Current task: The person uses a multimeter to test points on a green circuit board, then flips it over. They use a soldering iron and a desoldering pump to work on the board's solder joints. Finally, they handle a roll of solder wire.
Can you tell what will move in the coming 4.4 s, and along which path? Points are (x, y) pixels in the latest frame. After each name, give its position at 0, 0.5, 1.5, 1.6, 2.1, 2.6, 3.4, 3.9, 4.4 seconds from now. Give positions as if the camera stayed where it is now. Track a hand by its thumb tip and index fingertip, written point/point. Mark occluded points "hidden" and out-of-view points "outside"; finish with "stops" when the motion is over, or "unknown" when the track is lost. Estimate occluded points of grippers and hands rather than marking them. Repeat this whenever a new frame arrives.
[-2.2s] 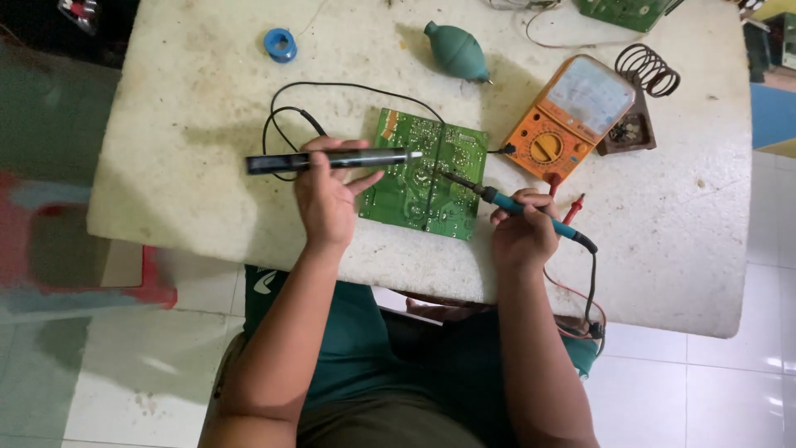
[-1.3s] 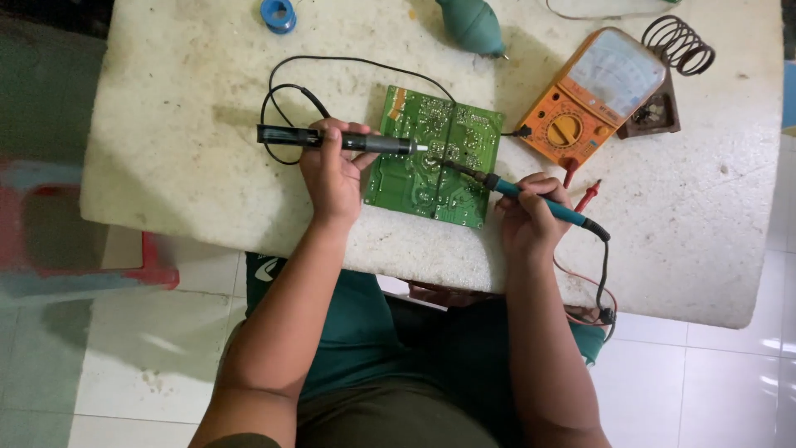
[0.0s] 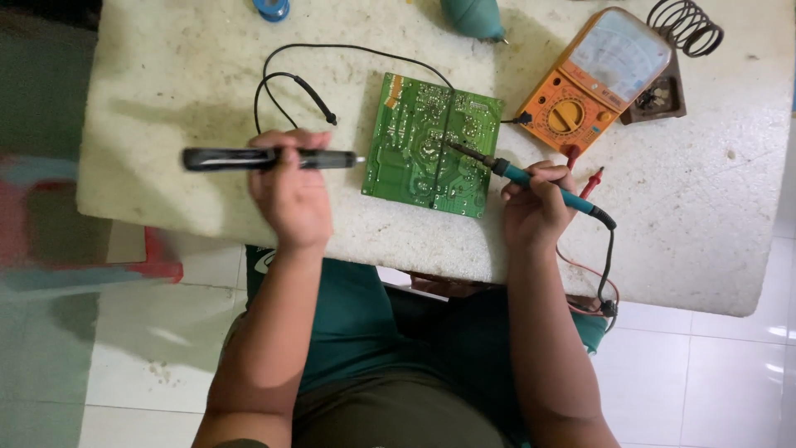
black desoldering pump: (274, 159) (256, 203) (258, 208) (258, 198) (326, 166) (330, 165) stops
left hand: (285, 148)/(286, 144) (187, 219)/(275, 211) (280, 196)/(280, 202) (276, 189)/(282, 191) (301, 153)/(315, 155) (321, 154)/(324, 153) (328, 158)/(329, 157) stops
right hand: (533, 182)/(534, 179) (534, 181)/(534, 178) (533, 187)/(536, 178) (534, 186)/(535, 177) (515, 182)/(525, 172) (514, 193)/(519, 190) stops

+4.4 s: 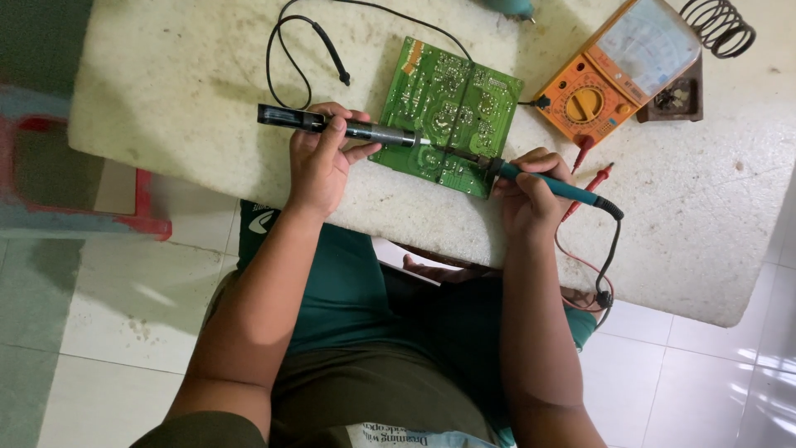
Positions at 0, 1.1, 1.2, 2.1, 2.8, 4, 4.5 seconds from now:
black desoldering pump: (342, 127) (298, 161) (301, 167) (290, 154) (410, 94) stops
teal soldering iron: (530, 178) (537, 176) (537, 176) (566, 176) (564, 176) (565, 170) (564, 169)
left hand: (340, 118)/(341, 116) (238, 156)/(313, 179) (228, 164)/(318, 183) (315, 161)/(311, 156) (423, 94)/(426, 88) (414, 92)/(414, 84) (414, 92)/(416, 82)
right hand: (518, 177)/(524, 175) (530, 175)/(533, 170) (529, 175)/(533, 170) (557, 177)/(565, 160) (552, 173)/(560, 174) (554, 163)/(564, 166) (552, 163)/(563, 164)

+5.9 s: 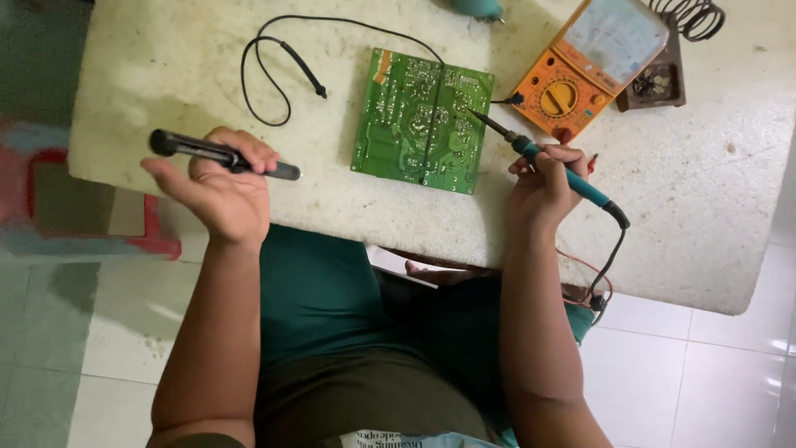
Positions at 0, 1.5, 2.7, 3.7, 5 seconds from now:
black desoldering pump: (226, 156) (242, 151) (346, 117) (352, 118) (280, 151)
teal soldering iron: (551, 165) (553, 166) (532, 167) (529, 165) (784, 140)
left hand: (147, 170)/(247, 163) (270, 154)/(266, 144) (350, 108)/(350, 105) (361, 109)/(361, 106) (294, 142)/(292, 138)
right hand: (540, 157)/(548, 157) (541, 156)/(547, 155) (522, 163)/(527, 159) (519, 161)/(524, 158) (775, 137)/(795, 151)

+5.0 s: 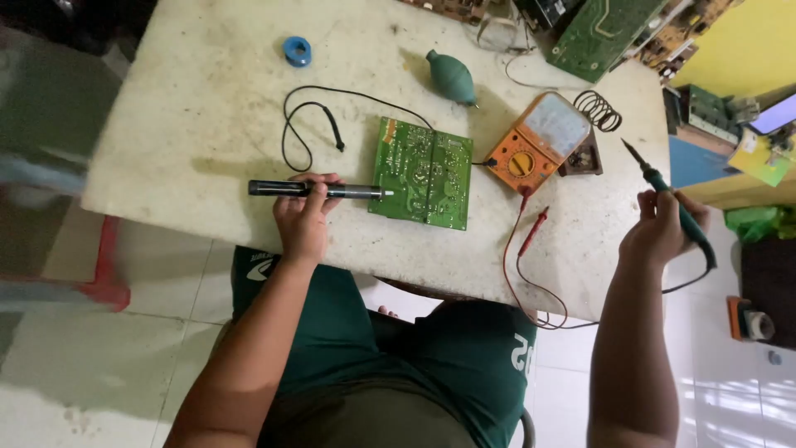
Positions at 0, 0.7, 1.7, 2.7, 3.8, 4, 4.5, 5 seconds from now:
black desoldering pump: (320, 190) (316, 193) (313, 194) (396, 81) (385, 83) stops
teal soldering iron: (669, 199) (626, 140) (619, 152) stops
blue solder wire spool: (296, 51) (296, 51) (296, 51) (296, 51) (347, 163) (411, 267) (479, 344) (465, 387)
left hand: (323, 185)/(321, 182) (323, 187)/(324, 185) (319, 186)/(318, 185) (407, 79)/(408, 21) (364, 180)/(372, 155) (428, 292)/(430, 263) (481, 380)/(505, 326) (467, 434)/(498, 385)
right hand: (664, 197)/(677, 206) (608, 129)/(620, 131) (551, 234)/(555, 234) (550, 235)/(549, 234) (510, 268)/(512, 269) (449, 297)/(466, 275) (531, 317)/(525, 319) (542, 335)/(531, 333)

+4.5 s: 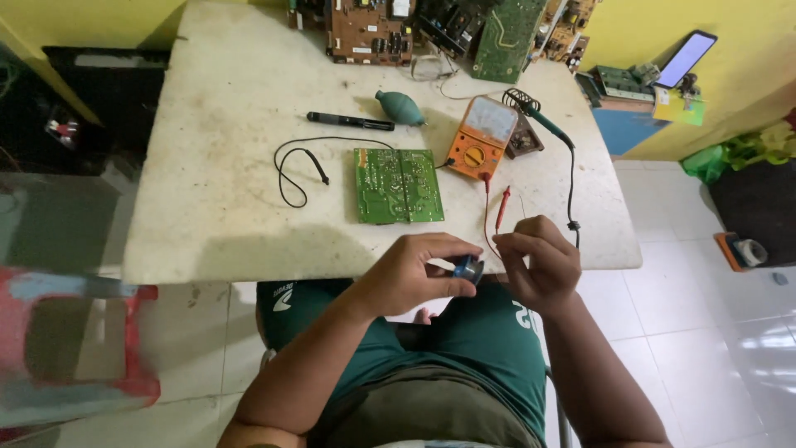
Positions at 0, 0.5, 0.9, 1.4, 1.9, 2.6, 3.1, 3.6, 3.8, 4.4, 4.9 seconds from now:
blue solder wire spool: (468, 269) (465, 298) (458, 260) (437, 234) (434, 223) (424, 233) (422, 242) (426, 243) (416, 235) (347, 195) (336, 191)
left hand: (475, 289)/(482, 249) (474, 323)/(485, 282) (463, 282)/(463, 238) (434, 249)/(429, 224) (417, 212)/(434, 211) (441, 239)/(433, 222) (447, 241)/(420, 248) (452, 243)/(426, 253) (433, 226)/(416, 244) (349, 184)/(343, 188) (345, 187)/(342, 181)
right hand: (501, 240)/(496, 242) (512, 250)/(503, 250) (475, 266)/(466, 257) (477, 275)/(469, 271) (484, 271)/(487, 266) (466, 286)/(461, 286) (484, 271)/(481, 273) (491, 254)/(488, 255) (508, 248)/(502, 246) (529, 231)/(524, 230) (542, 139)/(539, 141)

